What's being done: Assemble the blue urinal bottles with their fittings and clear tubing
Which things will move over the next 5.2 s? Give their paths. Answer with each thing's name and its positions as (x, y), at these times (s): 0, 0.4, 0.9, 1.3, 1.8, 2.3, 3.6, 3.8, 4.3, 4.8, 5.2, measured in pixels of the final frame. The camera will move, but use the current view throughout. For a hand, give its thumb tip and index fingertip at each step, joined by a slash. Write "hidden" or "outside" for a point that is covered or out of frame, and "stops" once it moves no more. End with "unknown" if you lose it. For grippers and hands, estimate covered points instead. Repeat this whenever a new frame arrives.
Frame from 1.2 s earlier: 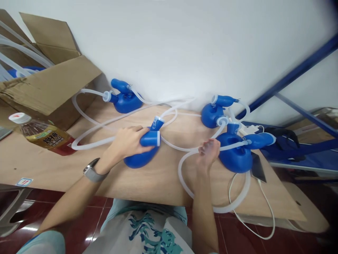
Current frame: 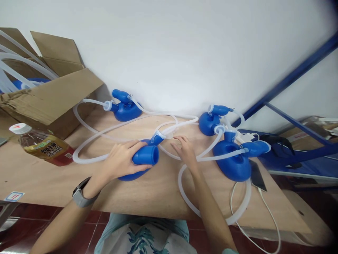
blue funnel receiver: (144, 156) (115, 131) (143, 131) (139, 132) (139, 133) (140, 134) (141, 137) (147, 137) (152, 136) (159, 148) (161, 148)
clear tubing: (78, 152) (78, 152) (91, 141) (94, 139) (94, 138) (94, 138) (94, 138) (94, 138) (90, 135) (80, 116) (81, 85)
white sealing ring: (178, 153) (190, 154) stops
clear bottle cap with tube connector: (161, 134) (161, 136) (162, 138) (190, 136) (188, 142) (185, 148) stops
white sealing ring: hidden hidden hidden (164, 142) (163, 142) (160, 139) (172, 142) stops
left hand: (149, 164)/(146, 144) (126, 133)/(114, 121) (146, 134)/(140, 124) (142, 135)/(138, 124) (143, 137)/(138, 125) (144, 138)/(139, 125) (147, 141)/(141, 128) (149, 143)/(145, 128) (142, 142)/(141, 133) (143, 147)/(142, 149) (143, 148)/(143, 149)
right hand: (170, 142)/(172, 138) (149, 140)/(151, 136) (159, 128)/(160, 133) (186, 126)/(188, 127) (157, 146)/(166, 147) (156, 139)/(160, 141) (167, 138)/(166, 136) (144, 143)/(147, 127) (149, 138)/(156, 126) (160, 159)/(166, 149) (161, 159)/(166, 143)

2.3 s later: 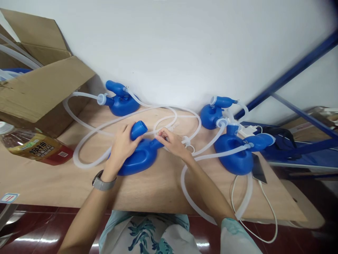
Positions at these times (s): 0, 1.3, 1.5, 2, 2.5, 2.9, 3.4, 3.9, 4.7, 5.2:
blue funnel receiver: (138, 130) (139, 134) (146, 134) (151, 132) (159, 146) (161, 146) (165, 141) (162, 143) (171, 144) (178, 163)
clear tubing: (89, 135) (89, 135) (89, 135) (82, 134) (68, 113) (64, 76) (79, 99) (84, 82) (94, 91) (96, 90)
white sealing ring: (160, 135) (172, 137) stops
left hand: (142, 134)/(137, 121) (146, 137)/(139, 123) (148, 140)/(143, 124) (140, 139)/(139, 130) (141, 145)/(140, 147) (142, 146)/(141, 147) (144, 142)/(144, 145) (145, 142)/(143, 146) (160, 151)/(149, 146) unknown
right hand: (156, 136)/(160, 137) (167, 134)/(165, 131) (143, 140)/(145, 123) (148, 134)/(155, 122) (161, 158)/(166, 148) (161, 157)/(167, 140) (164, 144)/(169, 132) (171, 153)/(168, 149) (175, 154)/(180, 145) (191, 186)/(185, 189)

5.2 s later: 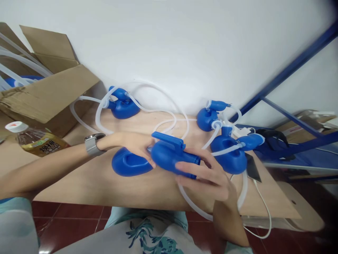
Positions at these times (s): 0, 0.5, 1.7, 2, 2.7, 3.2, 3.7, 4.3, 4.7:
blue funnel receiver: (173, 157) (218, 146) (200, 141) stops
clear tubing: (103, 94) (105, 93) (60, 94) (63, 93) (71, 103) (69, 100) stops
clear bottle cap with tube connector: (183, 145) (183, 145) (179, 141) (164, 135) (132, 123) (130, 128) stops
clear tubing: (83, 123) (83, 123) (83, 123) (83, 123) (83, 123) (114, 118) (111, 109) (119, 118) (117, 119)
right hand: (184, 175)/(178, 177) (222, 145)/(222, 137) (184, 128)/(184, 124) (161, 98)/(159, 90) (139, 122)/(142, 124) (125, 90)/(132, 97) (125, 94)/(129, 100) (120, 98)/(125, 95) (121, 102)/(124, 95)

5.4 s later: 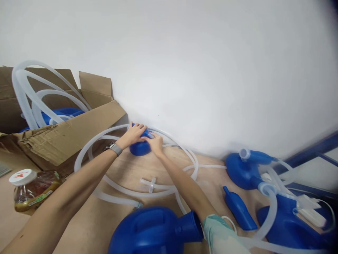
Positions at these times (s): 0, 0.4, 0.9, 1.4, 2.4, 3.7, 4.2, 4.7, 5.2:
clear tubing: (148, 194) (144, 196) (153, 202) (148, 203) (148, 204) stops
clear bottle cap with tube connector: hidden hidden (130, 139) (129, 142) (130, 140) (132, 162) (137, 160) stops
white sealing ring: hidden hidden hidden hidden hidden (129, 142) (132, 140) (135, 142) (162, 174)
left hand: (144, 137)/(145, 130) (145, 140)/(148, 126) (131, 145)/(125, 141) (132, 146)/(127, 140) (135, 140)/(131, 138) (139, 161)/(138, 152) (138, 140)/(130, 146) (141, 145)/(133, 152) (126, 127)/(126, 127)
right hand: (143, 136)/(146, 133) (162, 154)/(163, 153) (178, 178)/(170, 165) (135, 138)/(132, 136) (135, 133)/(130, 128) (136, 137)/(139, 124) (140, 132)/(140, 131) (141, 133)/(141, 134) unknown

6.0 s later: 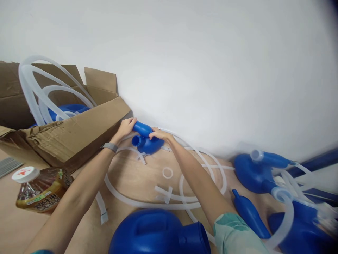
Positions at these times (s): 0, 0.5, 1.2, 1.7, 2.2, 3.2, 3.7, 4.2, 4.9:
clear funnel cap: (134, 124) (129, 121) (152, 139) (166, 152) (166, 152) (166, 152) hidden hidden hidden
white sealing ring: hidden (135, 124) (137, 123) (139, 124) (151, 139) (177, 171) (177, 171) (177, 171) hidden
left hand: (136, 118)/(135, 125) (129, 113)/(130, 119) (149, 134)/(152, 132) (143, 123)/(134, 130) (142, 112)/(132, 122) (141, 138)/(134, 127) (137, 123)/(136, 123) (135, 125)/(133, 125) (145, 215)/(149, 187)
right hand: (148, 137)/(148, 134) (150, 140)/(147, 133) (151, 140)/(148, 132) (152, 140)/(147, 132) (153, 140)/(148, 133) (156, 137)/(150, 126) (148, 146)/(154, 131) (157, 154)/(160, 141) (203, 194)/(196, 177)

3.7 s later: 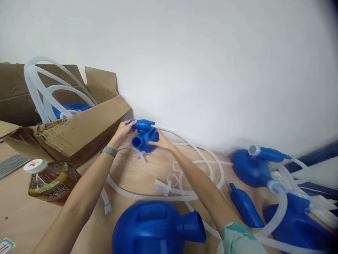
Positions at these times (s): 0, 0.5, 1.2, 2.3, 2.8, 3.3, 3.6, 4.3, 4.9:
blue urinal bottle: (149, 229) (149, 229) (149, 229) hidden (163, 198) stops
blue funnel receiver: hidden hidden outside outside outside (333, 248) (337, 253) (321, 240) outside
left hand: (138, 121)/(137, 120) (136, 122)/(134, 123) (146, 204)/(149, 180) unknown
right hand: (148, 143)/(155, 128) (158, 150)/(160, 138) (201, 187)/(195, 172) (328, 248)/(326, 221) (315, 248)/(331, 218) (299, 246)/(311, 217) (301, 247)/(314, 221) (293, 240)/(308, 216) outside

